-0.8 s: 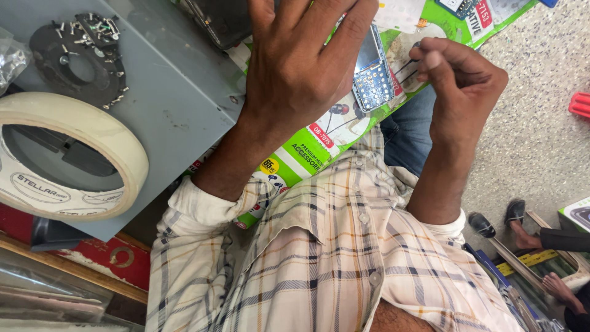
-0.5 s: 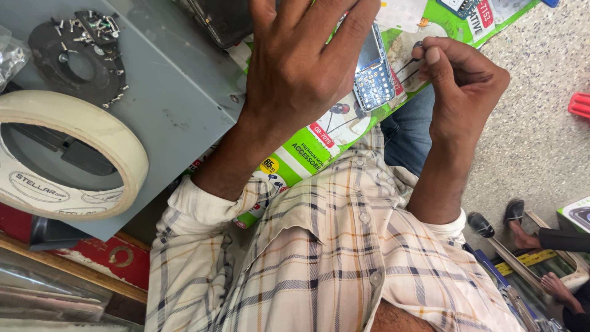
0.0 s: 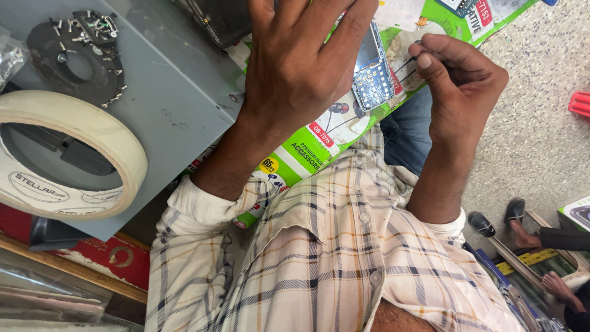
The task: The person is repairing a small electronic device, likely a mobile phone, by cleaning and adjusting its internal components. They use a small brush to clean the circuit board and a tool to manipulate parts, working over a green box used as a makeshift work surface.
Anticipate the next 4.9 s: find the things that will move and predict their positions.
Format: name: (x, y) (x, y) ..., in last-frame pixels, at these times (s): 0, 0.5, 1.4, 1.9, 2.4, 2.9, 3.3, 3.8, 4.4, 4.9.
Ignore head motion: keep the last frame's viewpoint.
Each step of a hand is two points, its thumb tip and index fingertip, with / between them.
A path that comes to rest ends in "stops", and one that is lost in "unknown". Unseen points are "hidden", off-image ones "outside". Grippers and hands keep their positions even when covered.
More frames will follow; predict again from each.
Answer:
left hand: (339, 30)/outside (337, 28)/outside (335, 29)/outside (336, 30)/outside (339, 30)/(361, 1) (344, 29)/(362, 1) (345, 25)/(356, 4) (335, 32)/(346, 12) (333, 38)/(341, 17) (331, 41)/(338, 17)
right hand: (420, 56)/(430, 40) (421, 52)/(430, 38) (410, 67)/(421, 57) (413, 62)/(423, 53) (413, 62)/(415, 51) (417, 67)/(416, 55) (421, 71)/(422, 59) (412, 90)/(411, 80) (385, 91)/(385, 81) (384, 89)/(384, 78)

